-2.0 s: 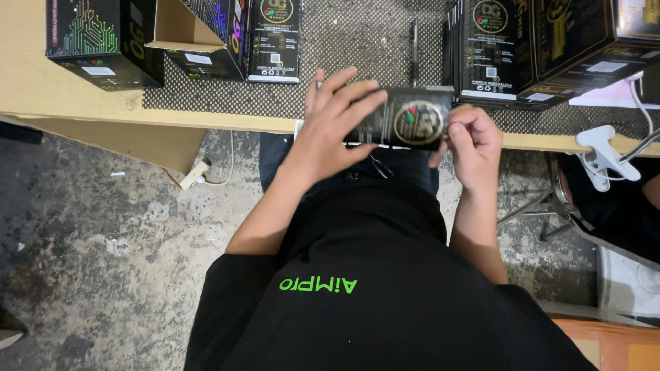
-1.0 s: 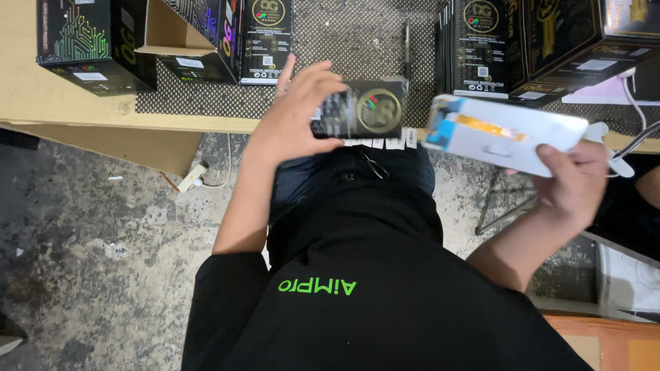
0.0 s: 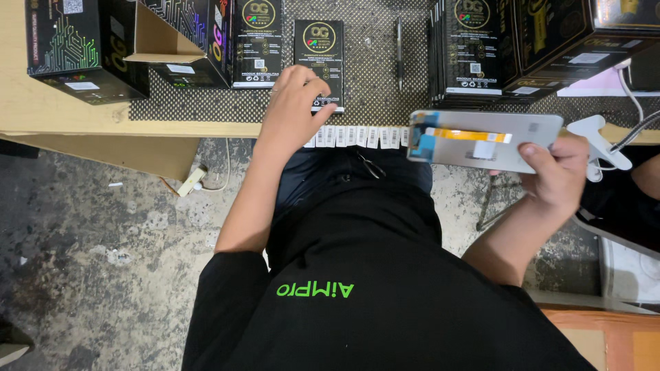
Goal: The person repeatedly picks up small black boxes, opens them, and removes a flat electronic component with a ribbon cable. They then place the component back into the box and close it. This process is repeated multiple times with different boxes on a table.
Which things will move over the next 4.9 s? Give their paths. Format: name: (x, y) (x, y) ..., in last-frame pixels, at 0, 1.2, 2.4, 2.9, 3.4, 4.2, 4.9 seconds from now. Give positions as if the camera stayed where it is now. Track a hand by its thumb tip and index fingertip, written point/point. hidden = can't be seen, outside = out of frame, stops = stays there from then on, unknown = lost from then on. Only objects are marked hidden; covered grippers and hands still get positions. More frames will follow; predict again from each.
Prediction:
phone screen with ribbon cable: (485, 141) (374, 28) (414, 3) (408, 5) (374, 23) (384, 35) (394, 34)
left hand: (334, 107)/(324, 97) (362, 99)/(391, 25) (394, 46)/outside (386, 32)/outside (361, 31)/outside (358, 109)/(404, 26) (390, 59)/(385, 25)
right hand: (523, 149)/(516, 155) (419, 119)/(384, 129) (397, 91)/(412, 112) (381, 139)/(382, 140) (396, 168)/(399, 160) (386, 120)/(390, 121) (390, 72)/outside

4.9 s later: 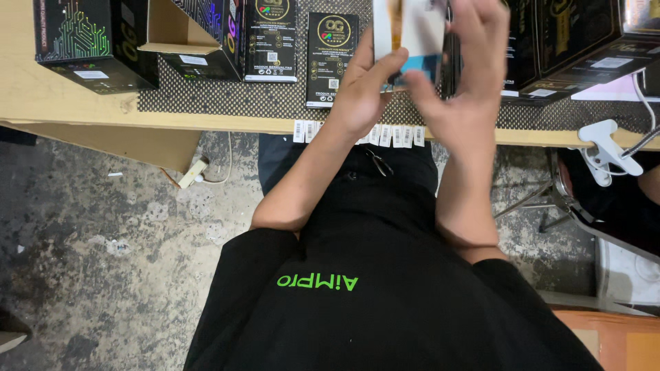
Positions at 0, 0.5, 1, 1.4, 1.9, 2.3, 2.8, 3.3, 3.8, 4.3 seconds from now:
phone screen with ribbon cable: (410, 29) (411, 32) (426, 48) (488, 79) (485, 67) (426, 50) (443, 49) (435, 49) (383, 105) (371, 99)
left hand: (403, 54)/(399, 19) (405, 53)/outside (413, 76)/outside (437, 130)/(456, 52) (436, 122)/(448, 44) (413, 86)/(406, 13) (432, 119)/(457, 73) (437, 140)/(454, 130) (377, 73)/(385, 58) (358, 58)/(362, 33)
right hand: (408, 68)/outside (405, 94)/(451, 33) (445, 86)/(426, 78) (571, 49)/(572, 10) (569, 24)/outside (434, 29)/outside (454, 18)/(443, 8) (446, 30)/(431, 34) (376, 102)/(360, 22) (367, 91)/(376, 10)

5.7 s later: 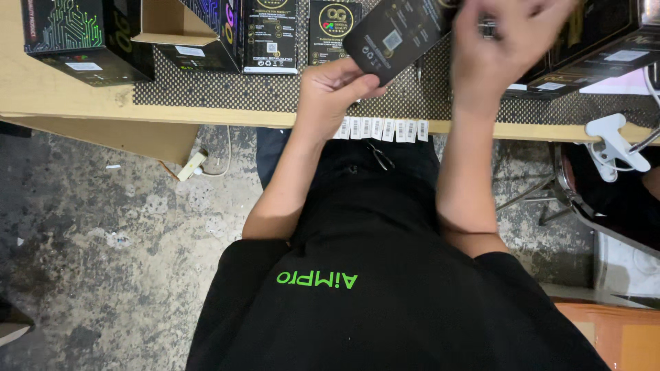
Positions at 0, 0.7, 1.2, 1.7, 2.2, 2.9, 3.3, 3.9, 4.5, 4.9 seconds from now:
phone screen with ribbon cable: (407, 28) (399, 33) (410, 75) (418, 83) (421, 102) (408, 105) (403, 109) (418, 113) (421, 105) (400, 33)
left hand: (377, 82)/(378, 64) (340, 89)/(332, 88) (342, 105)/(349, 81) (344, 108)/(352, 85) (346, 116)/(358, 82) (344, 100)/(357, 74) (347, 79)/(347, 89) (361, 94)/(373, 95) (360, 91)/(369, 93) (353, 68)/(351, 60)
right hand: outside/(478, 14) (480, 101)/(477, 102) (478, 130)/(475, 125) (489, 105)/(503, 82) (486, 133)/(492, 121) (478, 135)/(481, 129) (469, 127)/(465, 125) (503, 73)/(498, 74) (503, 110)/(496, 110) (498, 102)/(494, 103)

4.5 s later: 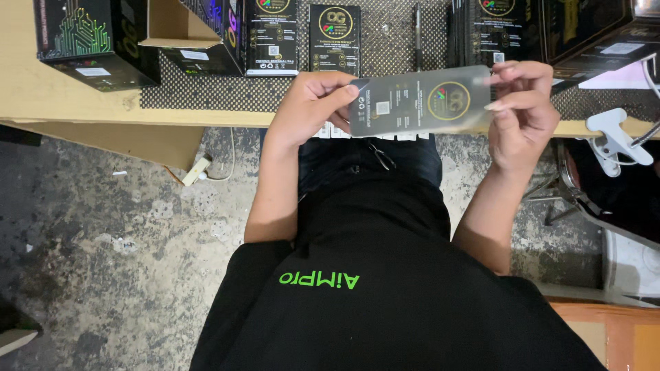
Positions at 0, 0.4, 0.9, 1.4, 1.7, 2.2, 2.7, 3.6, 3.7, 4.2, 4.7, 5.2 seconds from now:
phone screen with ribbon cable: (420, 103) (397, 33) (419, 39) (383, 26) (397, 28) (403, 36) (401, 38) (405, 50) (415, 53) (434, 60) (419, 52) (353, 45)
left hand: (359, 91)/(368, 93) (352, 69)/(350, 62) (378, 97)/(369, 85) (374, 83)/(361, 69) (383, 89)/(366, 83) (386, 94)/(367, 97) (386, 95)/(367, 97) (399, 108)/(395, 83) (404, 113)/(404, 85) (406, 117)/(414, 89) (399, 106)/(400, 62) (362, 90)/(373, 49)
right hand: (500, 106)/(494, 106) (496, 99)/(491, 100) (421, 101)/(428, 138) (389, 101)/(375, 74) (386, 73)/(388, 71) (416, 63)/(386, 60) (437, 52)/(381, 60) (426, 67)/(411, 55) (428, 61)/(419, 47) (486, 27)/(469, 30) (423, 88)/(416, 67) (381, 152)/(369, 149)

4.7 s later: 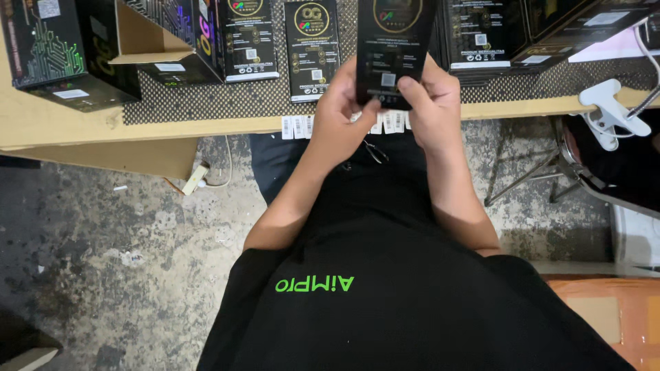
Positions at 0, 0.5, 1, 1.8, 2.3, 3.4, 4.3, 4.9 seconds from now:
flat black OG box: (312, 52) (312, 52) (312, 52) (312, 52) (312, 52) (312, 52) (334, 76) (370, 113)
phone screen with ribbon cable: (394, 41) (328, 40) (299, 47) (373, 63) (381, 66) (431, 72) (530, 55) (525, 65)
small white barcode sticker: hidden hidden (410, 117) (371, 91) (375, 92) hidden hidden hidden
left hand: (380, 98)/(376, 53) (341, 85)/(349, 42) (315, 116)/(321, 34) (359, 136)/(377, 88) (358, 154)/(391, 93) (407, 121)/(412, 63) (358, 95)/(344, 39) (388, 144)/(406, 72)
right hand: (402, 77)/(393, 57) (365, 147)/(352, 146) (426, 137)/(410, 124) (358, 88)/(383, 85) (367, 88)/(455, 16) (419, 113)/(417, 78) (508, 97)/(531, 58) (499, 114)/(517, 80)

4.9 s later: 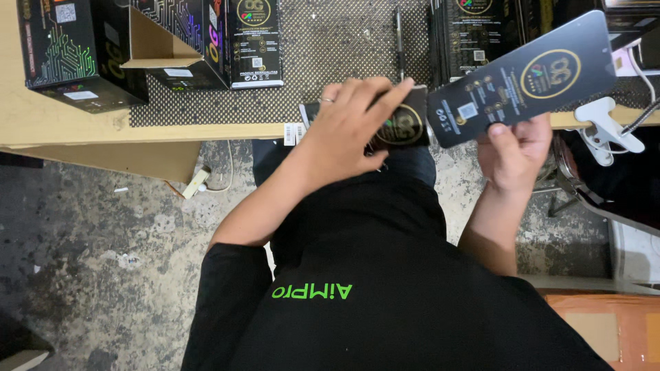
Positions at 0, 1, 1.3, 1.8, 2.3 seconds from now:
flat black OG box: (371, 122) (408, 121) (417, 86) (464, 37) (481, 25)
phone screen with ribbon cable: (521, 80) (493, 94) hidden hidden hidden
left hand: (388, 152)/(406, 84) (424, 146)/(425, 77) (427, 127)/(409, 35) (440, 93)/(439, 34) (339, 56)/(314, 28)
right hand: (495, 127)/(513, 95) (473, 127)/(486, 82) (430, 134)/(471, 80) (476, 91)/(491, 57) (501, 75)/(508, 51)

